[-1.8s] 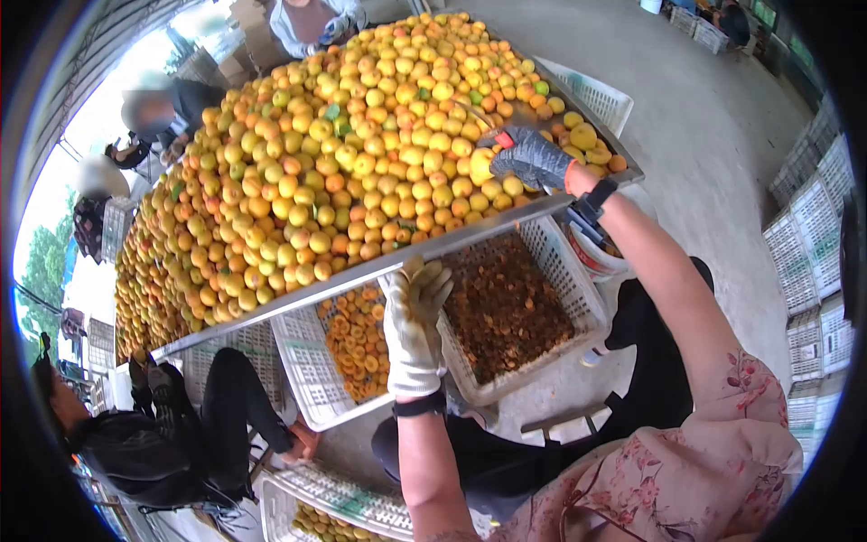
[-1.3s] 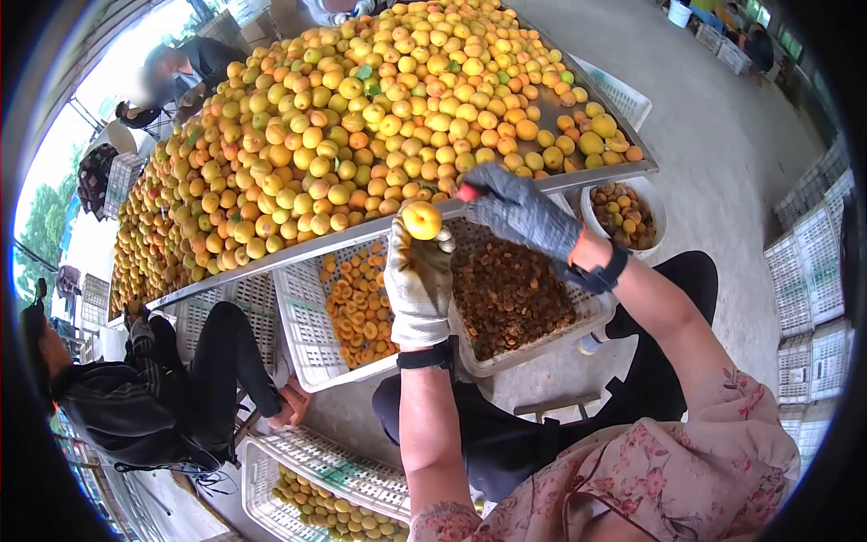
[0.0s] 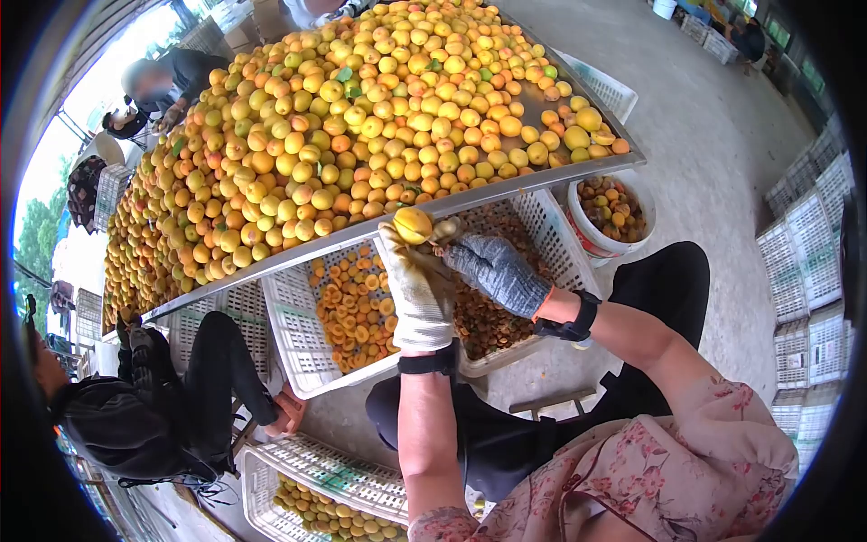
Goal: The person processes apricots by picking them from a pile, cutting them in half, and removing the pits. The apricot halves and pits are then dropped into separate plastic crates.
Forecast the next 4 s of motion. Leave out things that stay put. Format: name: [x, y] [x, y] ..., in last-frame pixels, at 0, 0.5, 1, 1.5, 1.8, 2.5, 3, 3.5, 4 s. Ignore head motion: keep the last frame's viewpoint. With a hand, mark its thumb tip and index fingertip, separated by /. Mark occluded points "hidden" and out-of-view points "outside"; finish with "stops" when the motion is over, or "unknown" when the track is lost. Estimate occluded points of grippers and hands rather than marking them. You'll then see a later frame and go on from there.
curved knife with red handle: [433, 244] [446, 235] [440, 237] [468, 198] [452, 202] [446, 179] [475, 148] [506, 144] [515, 144]
yellow apricot: [413, 225] [426, 220] [423, 222] [463, 236] [445, 246] [398, 274] [424, 268] [455, 249] [467, 243]
left hand: [390, 229]/[406, 208] [394, 224]/[409, 210] [397, 221]/[415, 213] [444, 234]/[440, 219] [423, 228]/[428, 217] [365, 258]/[413, 253] [392, 253]/[421, 246] [420, 232]/[439, 228] [432, 222]/[451, 235]
right hand: [450, 255]/[446, 254] [456, 242]/[452, 251] [451, 243]/[449, 249] [464, 210]/[455, 216] [435, 216]/[443, 220] [452, 201]/[434, 189] [465, 166]/[450, 158] [488, 166]/[476, 155] [510, 153]/[492, 158]

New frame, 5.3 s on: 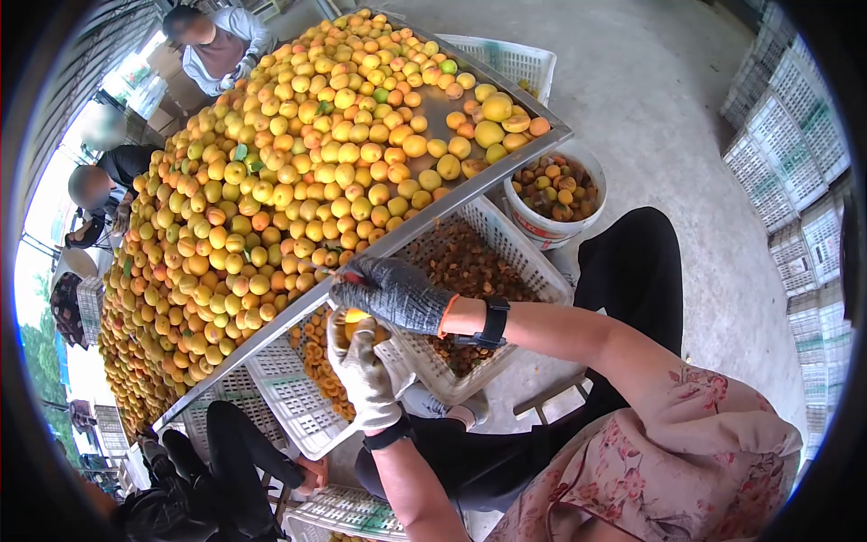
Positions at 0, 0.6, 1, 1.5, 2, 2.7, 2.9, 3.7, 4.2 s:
curved knife with red handle: [347, 276] [437, 131] [431, 157] [336, 256] [338, 315] [359, 320] [356, 313] [364, 301] [359, 295]
yellow apricot: [448, 167] [448, 167] [413, 203] [359, 262] [332, 293] [356, 289] [357, 283] [357, 275] [351, 271]
left hand: [362, 323]/[351, 308] [333, 315]/[315, 308] [361, 292]/[353, 282] [316, 300]/[318, 265] [272, 332]/[303, 309] [313, 323]/[323, 303] [315, 312]/[328, 294] [312, 301]/[330, 278] [313, 303]/[323, 281]
right hand: [342, 288]/[361, 286] [448, 145]/[452, 137] [445, 170]/[448, 159] [338, 282]/[339, 277] [353, 332]/[347, 308] [373, 333]/[373, 334] [365, 318]/[363, 326] [369, 307]/[374, 307] [370, 306]/[374, 309]

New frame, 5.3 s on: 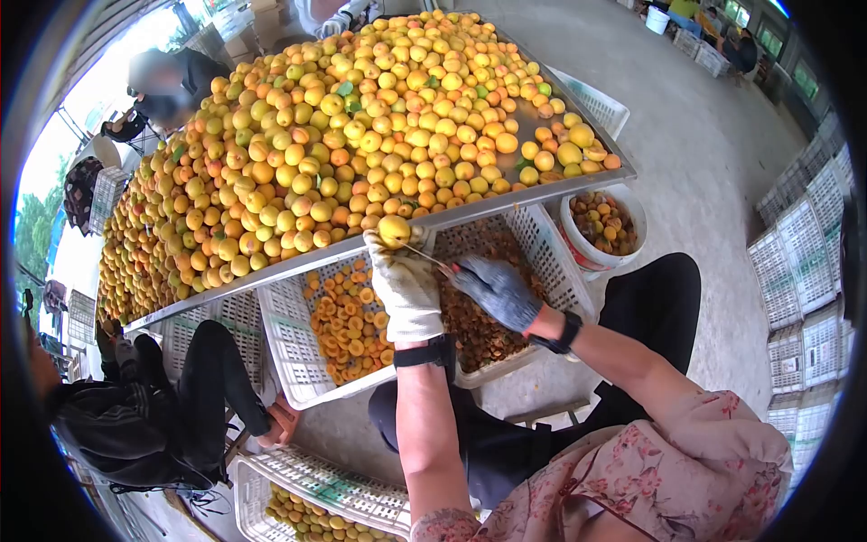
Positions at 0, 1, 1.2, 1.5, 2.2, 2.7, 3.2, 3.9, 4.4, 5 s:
curved knife with red handle: [440, 266] [394, 239] [438, 169] [453, 163] [446, 154] [475, 161] [466, 164] [467, 160] [444, 244] [421, 255]
yellow apricot: [394, 230] [412, 241] [416, 243] [405, 261] [411, 272] [433, 264] [432, 266] [432, 261] [424, 258] hidden
left hand: [366, 236]/[393, 221] [391, 245]/[417, 235] [387, 231]/[426, 230] [366, 248]/[421, 242] [378, 257]/[417, 255] [399, 254]/[413, 242] [396, 253]/[414, 241] [399, 248]/[422, 241] [395, 242]/[421, 241] [409, 252]/[425, 244]
right hand: [455, 276]/[457, 270] [405, 248]/[414, 228] [427, 201]/[424, 200] [457, 179]/[438, 188] [421, 167]/[424, 189] [456, 171]/[437, 177] [450, 175]/[443, 187] [436, 184]/[428, 187] [452, 260]/[450, 236] [435, 266]/[437, 250]

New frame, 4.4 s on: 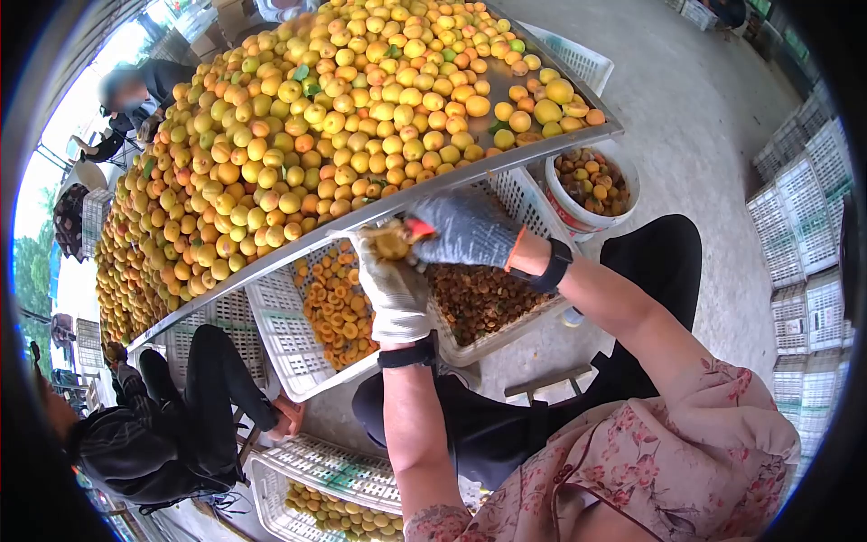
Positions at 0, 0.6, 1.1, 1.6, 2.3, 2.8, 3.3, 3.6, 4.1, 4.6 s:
curved knife with red handle: [409, 226] [386, 240] [508, 107] [447, 146] [405, 249] [391, 243] [376, 238] [383, 238] [389, 236] [472, 241]
yellow-orange apricot: [520, 121] [520, 121] [481, 148] [430, 186] [360, 234] [362, 231] [353, 224] [360, 226] [369, 225] [380, 216]
left hand: [359, 229]/[385, 225] [374, 239]/[392, 227] [362, 239]/[338, 233] [438, 204]/[412, 174] [334, 252]/[351, 216] [352, 234]/[358, 215] [332, 236]/[346, 213] [331, 232]/[348, 216] [346, 232]/[363, 216] [364, 252]/[356, 227]
right hand: [419, 243]/[416, 216] [402, 250]/[403, 233] [513, 119]/[520, 110] [438, 169]/[436, 160] [427, 263]/[421, 259] [401, 255]/[392, 255] [386, 249]/[390, 255] [391, 247]/[397, 248] [401, 242]/[401, 238] [463, 218]/[442, 215]

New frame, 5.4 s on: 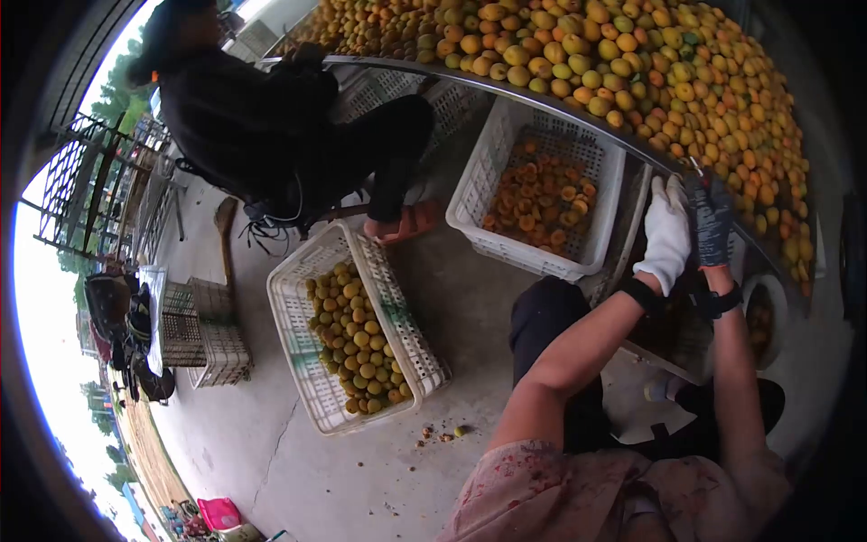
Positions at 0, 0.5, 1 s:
curved knife with red handle: [702, 176] [748, 170] [723, 164]
left hand: [672, 178]/[670, 174] [699, 182]/[718, 213] [675, 170]/[666, 165]
right hand: [689, 178]/[691, 175] [739, 182]/[728, 177] [718, 178]/[706, 166]

